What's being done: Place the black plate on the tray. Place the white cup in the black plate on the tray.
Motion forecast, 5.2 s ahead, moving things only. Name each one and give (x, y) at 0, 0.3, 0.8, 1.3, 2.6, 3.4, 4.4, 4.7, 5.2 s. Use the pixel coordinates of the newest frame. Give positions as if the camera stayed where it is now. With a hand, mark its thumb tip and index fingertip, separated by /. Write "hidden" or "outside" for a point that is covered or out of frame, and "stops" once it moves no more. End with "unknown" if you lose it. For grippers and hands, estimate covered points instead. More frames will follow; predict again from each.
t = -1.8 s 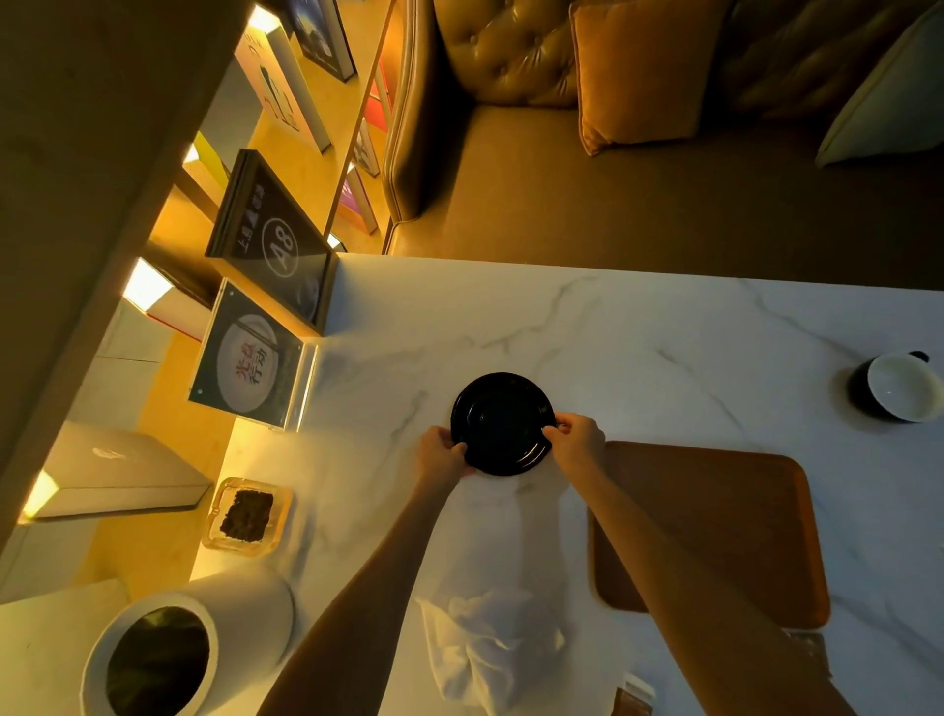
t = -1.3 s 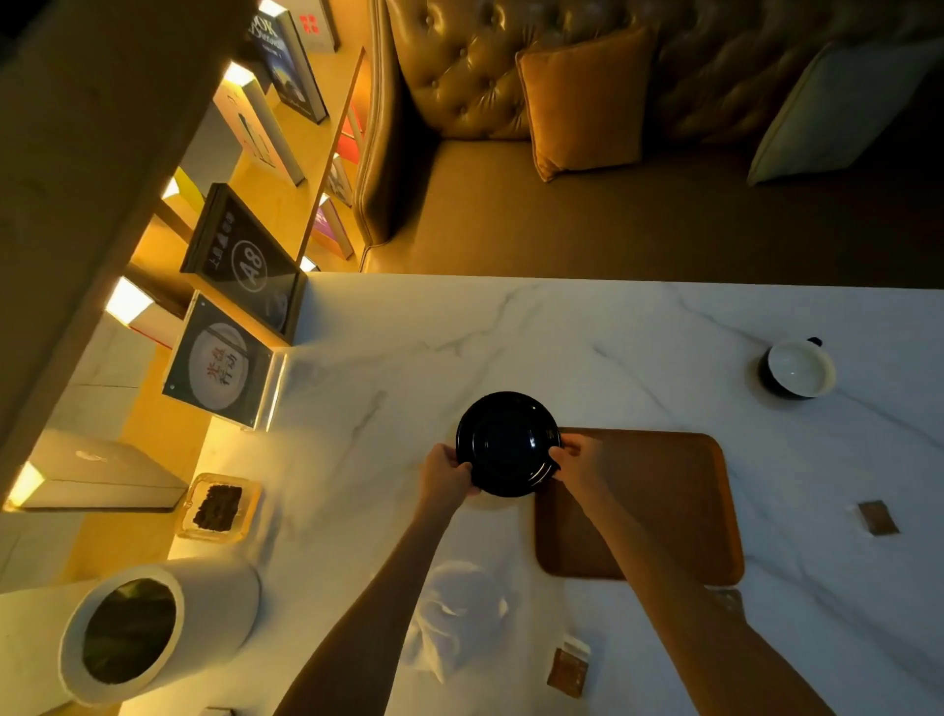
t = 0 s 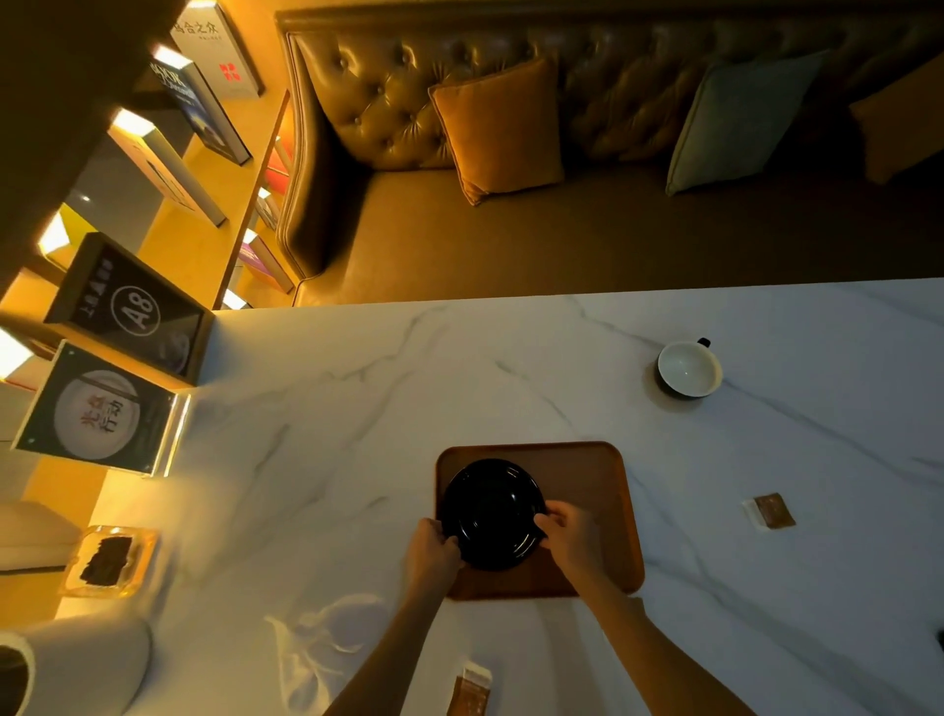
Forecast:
white cup with black outside: (689, 369) (689, 369) (689, 369) (689, 369) (689, 369) (689, 369) (689, 369) (687, 370) (665, 377)
left hand: (452, 544)/(449, 536) (452, 545)/(445, 537) (452, 545)/(447, 537) (453, 545)/(448, 537) (492, 620)/(465, 601) (527, 655)/(506, 650) (680, 394)/(653, 391) (670, 373)/(644, 365) (652, 395)/(635, 381)
right hand: (539, 518)/(542, 505) (536, 521)/(539, 509) (536, 524)/(540, 511) (537, 523)/(541, 511) (642, 620)/(656, 562) outside/(800, 672) (743, 392)/(739, 386) (714, 379)/(706, 370) (695, 386)/(681, 369)

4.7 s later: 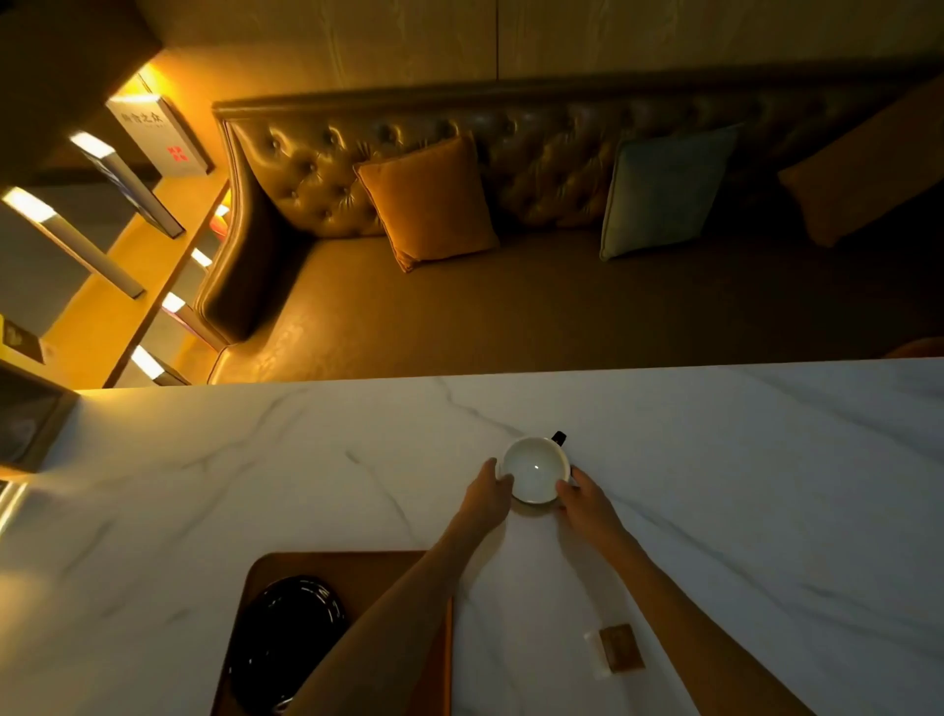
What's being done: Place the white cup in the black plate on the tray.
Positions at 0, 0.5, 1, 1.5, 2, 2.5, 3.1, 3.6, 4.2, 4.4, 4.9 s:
white cup with black outside: (534, 469) (499, 480) (324, 565) (264, 659) (266, 666) (279, 651) stops
left hand: (509, 473)/(494, 460) (476, 502)/(470, 482) (292, 580)/(290, 572) (229, 701)/(239, 641) (235, 707)/(241, 653) (246, 690)/(250, 638) (236, 665)/(253, 630) stops
right hand: (557, 483)/(559, 469) (526, 493)/(523, 470) (356, 569)/(359, 533) (296, 655)/(302, 621) (292, 654)/(306, 619) (308, 638)/(323, 608) (306, 645)/(320, 622) stops

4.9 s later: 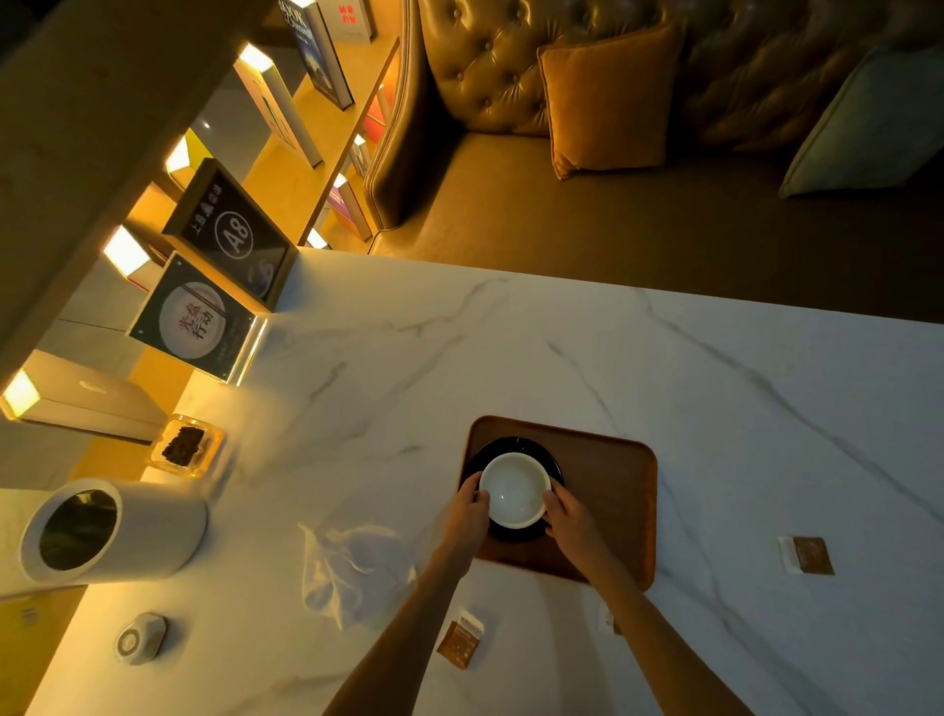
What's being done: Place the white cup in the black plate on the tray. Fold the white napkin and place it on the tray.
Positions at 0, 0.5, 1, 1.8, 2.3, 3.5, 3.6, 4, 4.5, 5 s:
white napkin: (356, 571) (356, 571) (356, 571) (314, 582) (279, 578) (330, 604) (203, 674) hidden hidden outside
left hand: (487, 491)/(485, 472) (469, 488)/(459, 478) (296, 522)/(308, 518) (295, 536)/(294, 539) (219, 544)/(218, 543) (30, 404)/(83, 377) outside unknown
right hand: (544, 491)/(543, 477) (559, 488)/(557, 478) (443, 455)/(444, 460) (307, 545)/(329, 543) (300, 549)/(309, 537) (524, 400)/(500, 319) (233, 409)/(203, 273) unknown

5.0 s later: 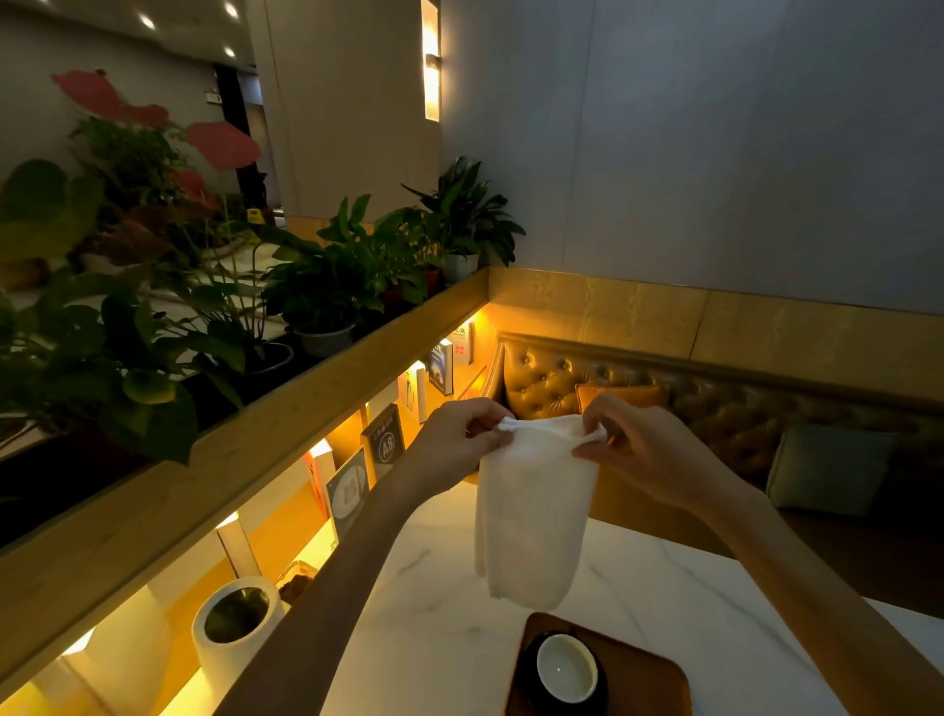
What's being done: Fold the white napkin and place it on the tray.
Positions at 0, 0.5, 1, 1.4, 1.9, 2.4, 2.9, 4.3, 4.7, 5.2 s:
white napkin: (533, 509) (564, 494) (534, 508) (535, 487) (581, 478) (571, 473) (584, 499) (517, 549) (523, 547) (546, 560)
left hand: (510, 429)/(520, 419) (532, 421)/(535, 410) (523, 420)/(515, 412) (524, 528)/(516, 495) (531, 548)/(531, 526) (460, 458)/(465, 458) (481, 452)/(480, 455) (485, 520)/(491, 532) (485, 508)/(495, 510) (513, 555)/(512, 537)
right hand: (579, 449)/(583, 428) (606, 426)/(625, 412) (543, 415)/(541, 417) (536, 403)/(539, 398) (599, 389)/(604, 380) (658, 414)/(659, 408) (679, 456)/(676, 458) (539, 513)/(537, 490) (564, 529)/(565, 506) (587, 566)/(589, 510)

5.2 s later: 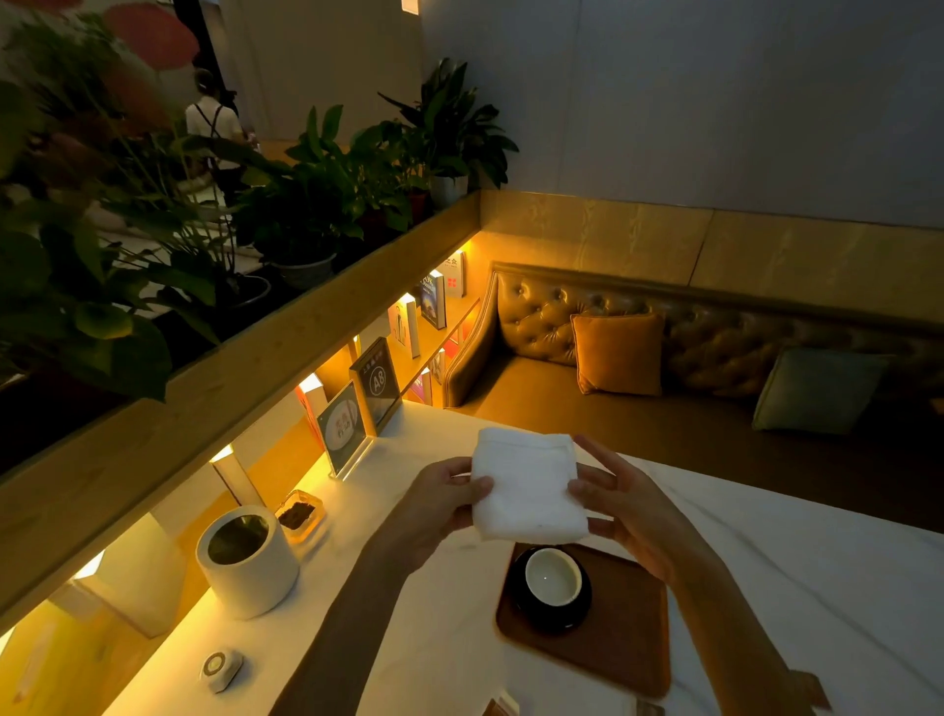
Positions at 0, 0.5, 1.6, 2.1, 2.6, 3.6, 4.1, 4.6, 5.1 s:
white napkin: (527, 484) (544, 478) (616, 491) (652, 526) (660, 555) (631, 647) (631, 659) (628, 658) (621, 655)
left hand: (495, 480)/(495, 463) (483, 468)/(509, 446) (573, 529)/(588, 484) (614, 491)/(621, 489) (621, 516)/(632, 519) (604, 608)/(601, 609) (606, 620)/(605, 622) (602, 631)/(594, 614) (616, 691)/(599, 631)
right hand: (568, 489)/(573, 435) (594, 473)/(590, 451) (673, 538)/(661, 477) (714, 510)/(692, 496) (708, 531)/(699, 530) (657, 640)/(655, 637) (654, 651)/(657, 655) (656, 650)/(663, 645) (643, 666)/(646, 665)

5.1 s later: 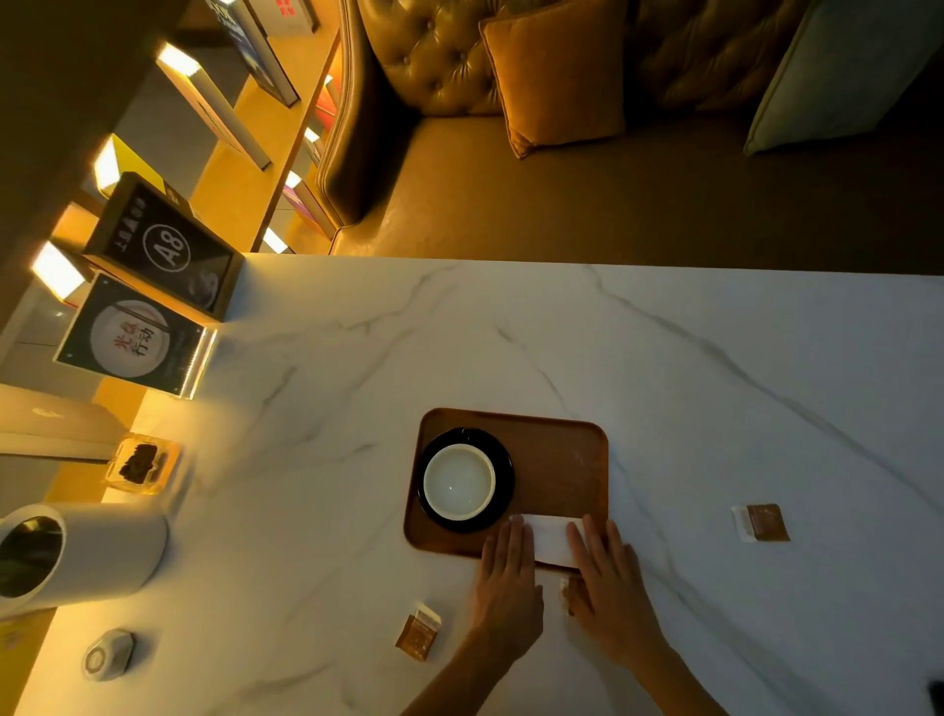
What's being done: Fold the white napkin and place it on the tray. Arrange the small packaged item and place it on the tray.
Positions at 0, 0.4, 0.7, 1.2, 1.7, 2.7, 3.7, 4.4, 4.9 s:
small brown and white packet: (763, 523) (763, 523) (763, 523) (763, 523) (763, 523) (751, 523) (441, 644) (345, 651) (310, 645)
left hand: (542, 582)/(523, 521) (528, 586)/(534, 523) (529, 597)/(527, 532) (531, 584)/(529, 529) (528, 580)/(535, 534) (735, 524)/(719, 513) (443, 654)/(441, 648) (355, 667)/(356, 642) (308, 641)/(312, 640)
right hand: (568, 568)/(579, 541) (563, 574)/(579, 543) (564, 577)/(580, 549) (567, 565)/(578, 552) (572, 559)/(578, 541) (760, 522)/(773, 516) (457, 638)/(455, 628) (418, 616)/(422, 600) (394, 621)/(401, 608)

